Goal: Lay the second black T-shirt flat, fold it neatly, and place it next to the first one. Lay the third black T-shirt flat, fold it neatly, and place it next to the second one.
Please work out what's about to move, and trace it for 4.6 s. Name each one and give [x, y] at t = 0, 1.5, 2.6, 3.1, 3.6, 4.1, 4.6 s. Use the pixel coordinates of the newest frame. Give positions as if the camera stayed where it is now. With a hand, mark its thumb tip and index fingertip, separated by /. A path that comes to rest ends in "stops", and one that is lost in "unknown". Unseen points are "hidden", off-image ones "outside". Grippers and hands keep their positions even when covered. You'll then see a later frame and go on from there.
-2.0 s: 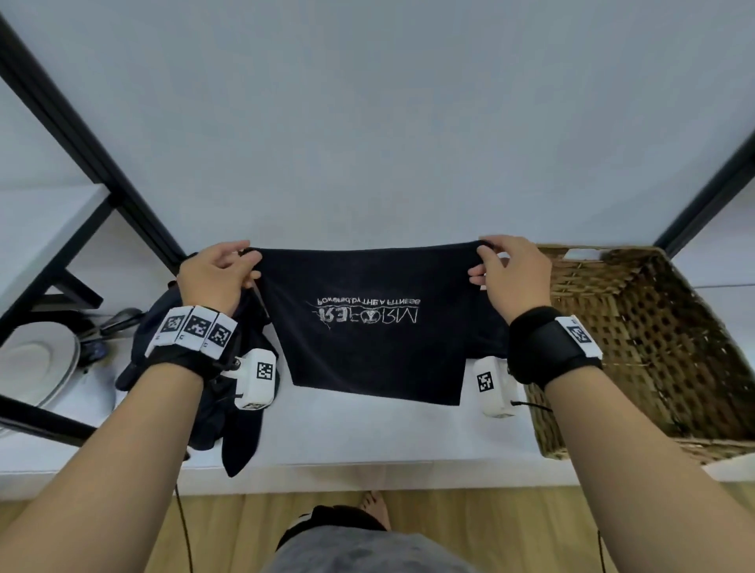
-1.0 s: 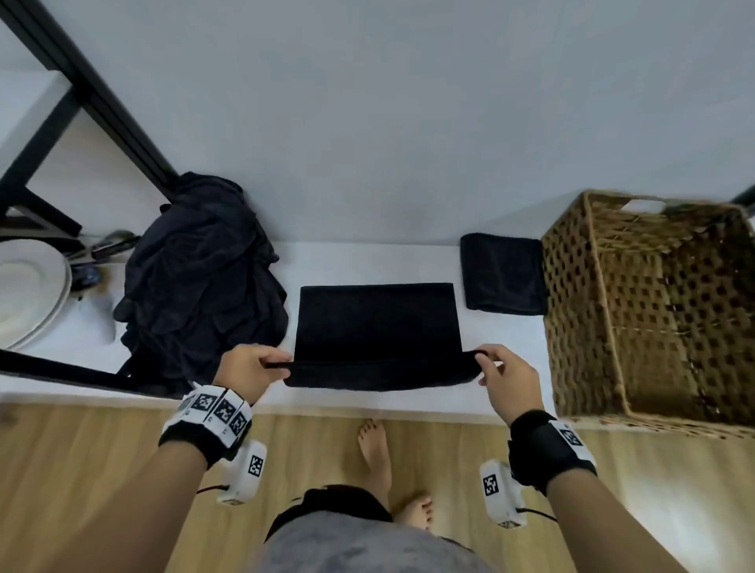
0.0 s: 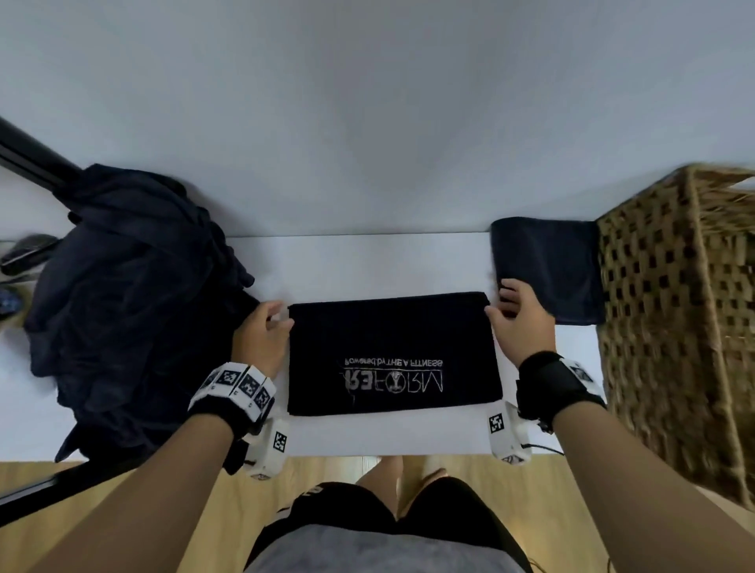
black cloth with white logo: [393, 353] [386, 379] [568, 259] [556, 260] stops
black cloth with white logo: hidden hidden hidden hidden hidden [44, 265] [276, 453]
left hand: [288, 322]/[284, 307] [372, 369]/[364, 362] [543, 251]/[531, 249] [524, 250]/[504, 219] [155, 284]/[159, 274] [81, 273]/[53, 286] unknown
right hand: [489, 308]/[499, 286] [413, 367]/[430, 367] [612, 255]/[628, 237] [563, 283]/[575, 248] [335, 271]/[331, 251] [254, 307]/[250, 287] [388, 427]/[361, 351]

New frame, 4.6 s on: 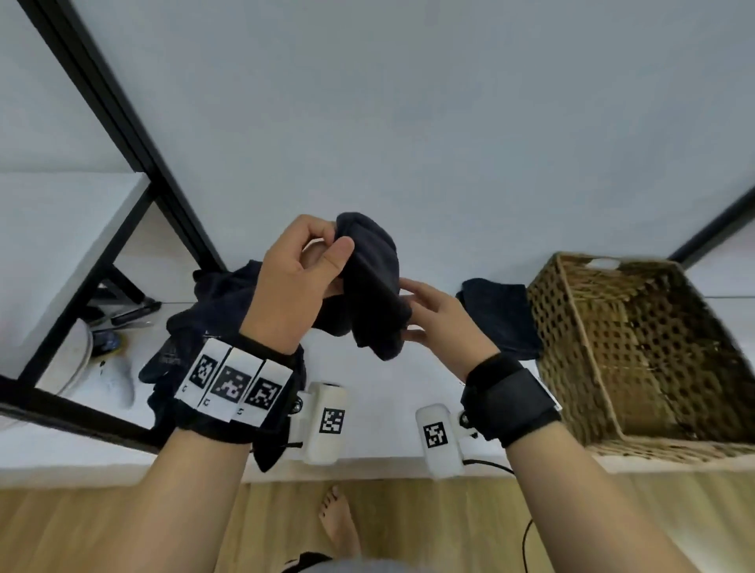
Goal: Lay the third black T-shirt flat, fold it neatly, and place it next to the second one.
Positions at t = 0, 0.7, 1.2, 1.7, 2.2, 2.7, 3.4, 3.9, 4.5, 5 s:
black cloth with white logo: [366, 284] [505, 515] [539, 487] [450, 490] [402, 400] [386, 394] [392, 389] [389, 379] [390, 368] [392, 368]
left hand: [345, 243]/[337, 250] [535, 472]/[509, 437] [450, 482]/[445, 511] [335, 431]/[343, 428] [322, 336]/[321, 344] [325, 339]/[326, 342] [372, 389]/[371, 363] [358, 401]/[364, 349] [358, 377]/[364, 331] [361, 382]/[355, 381]
right hand: [396, 305]/[385, 284] [539, 432]/[534, 430] [671, 429]/[688, 441] [558, 435]/[560, 438] [495, 356]/[494, 350] [450, 350]/[447, 346] [418, 429]/[423, 374] [415, 396]/[418, 347] [430, 374]/[433, 360] [452, 454]/[468, 481]

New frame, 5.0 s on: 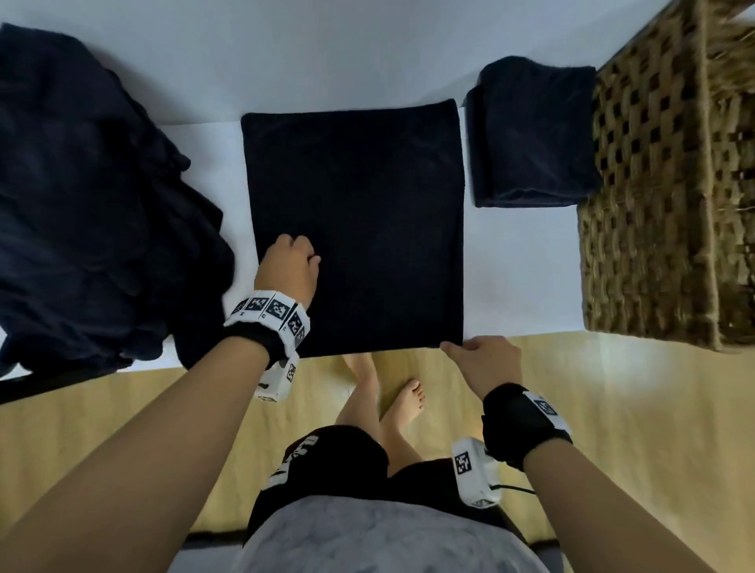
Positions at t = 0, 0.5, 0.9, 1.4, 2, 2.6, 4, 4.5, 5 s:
black cloth with white logo: [360, 230] [361, 240] [359, 252] [364, 262] [357, 238] [358, 240] [360, 224] [350, 186] [347, 185]
left hand: [315, 255]/[307, 253] [284, 357]/[282, 373] [274, 363]/[274, 366] [244, 325]/[235, 347] [237, 206]/[243, 194] [295, 343]/[283, 355] [243, 310]/[235, 273] [212, 176]/[222, 199] [248, 142]/[239, 142]
right hand: [444, 341]/[461, 368] [442, 343]/[448, 354] [457, 341]/[463, 348] [494, 295]/[480, 304] [471, 186]/[464, 163] [415, 348]/[441, 369] [511, 271]/[488, 247] [476, 149]/[468, 147] [453, 105]/[458, 119]

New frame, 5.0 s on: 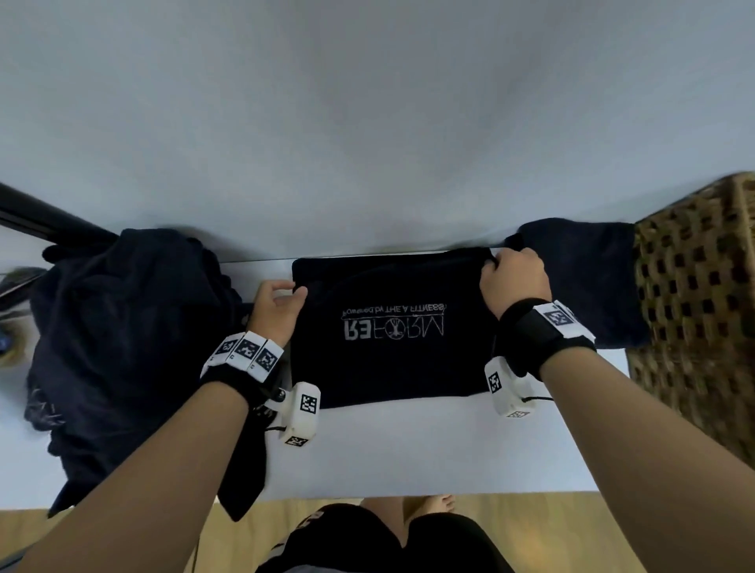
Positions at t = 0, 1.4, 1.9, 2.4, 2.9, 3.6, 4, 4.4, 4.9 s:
black cloth with white logo: [392, 327] [403, 332] [431, 374] outside [448, 470] [431, 343] [414, 422] [406, 397] [402, 360]
left hand: [303, 287]/[295, 286] [315, 293]/[309, 293] [252, 332]/[238, 333] [34, 438]/outside [135, 382]/[110, 393] [174, 341]/[155, 352] [261, 455]/[257, 464] [285, 419]/[283, 417] [287, 321]/[286, 318]
right hand: [494, 258]/[498, 266] [512, 282]/[502, 274] [646, 339]/[627, 315] outside outside [699, 316]/[695, 299] [573, 441]/[571, 447] [542, 404]/[533, 396] [520, 307]/[512, 293]

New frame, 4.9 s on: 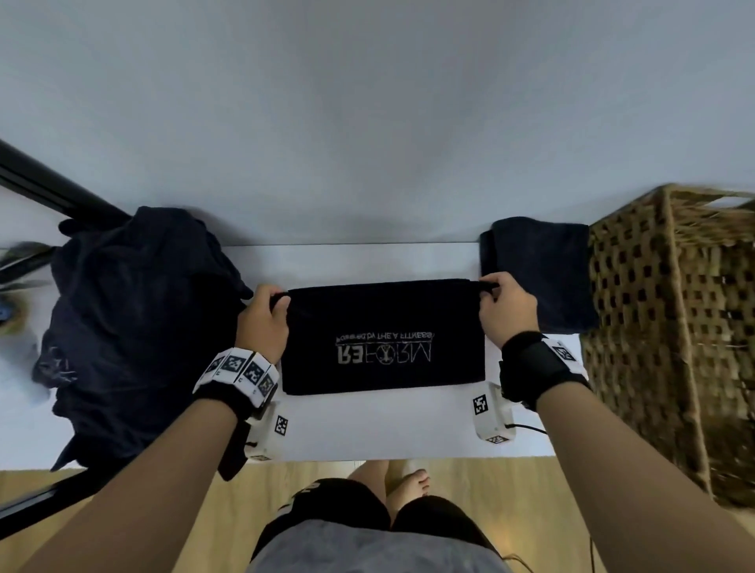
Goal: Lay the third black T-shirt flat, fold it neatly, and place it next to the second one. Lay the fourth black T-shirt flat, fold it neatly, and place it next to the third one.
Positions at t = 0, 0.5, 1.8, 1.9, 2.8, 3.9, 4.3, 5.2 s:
black cloth with white logo: [385, 337] [382, 334] [388, 368] [394, 368] [393, 369] [570, 274] [556, 272] [561, 277]
left hand: [283, 299]/[281, 296] [317, 344]/[328, 327] [374, 359]/[361, 338] [395, 358]/[382, 339] [369, 363]/[335, 358] [547, 273]/[513, 234] [519, 270]/[515, 236] [160, 341]/[140, 347]
right hand: [489, 292]/[483, 281] [443, 347]/[441, 321] [425, 380]/[422, 352] [430, 380]/[424, 353] [413, 362]/[426, 358] [599, 276]/[624, 243] [552, 294]/[565, 261] [268, 347]/[263, 340]

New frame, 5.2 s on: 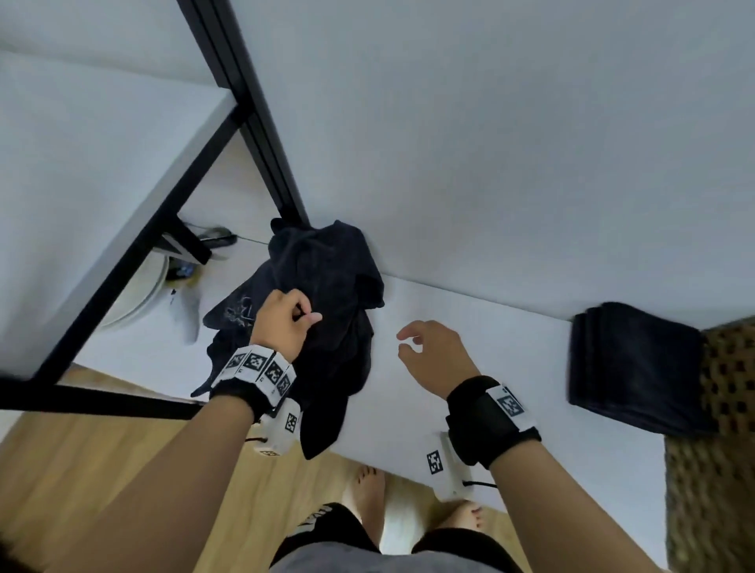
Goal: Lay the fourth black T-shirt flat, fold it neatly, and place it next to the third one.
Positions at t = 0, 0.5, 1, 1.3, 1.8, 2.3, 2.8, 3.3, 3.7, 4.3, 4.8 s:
black cloth with white logo: [319, 295] [375, 307] [569, 499] outside outside outside outside [485, 531] [475, 457] [452, 419] [453, 422]
left hand: [318, 317]/[308, 316] [430, 272]/[413, 278] [630, 395]/[629, 421] outside unknown
right hand: [403, 344]/[397, 339] [454, 309]/[468, 265] [593, 462]/[564, 465] outside/[583, 563] outside outside outside/[640, 563] [619, 522]/[606, 514] [575, 444]/[575, 435] [540, 397]/[538, 376] [518, 428]/[509, 414]

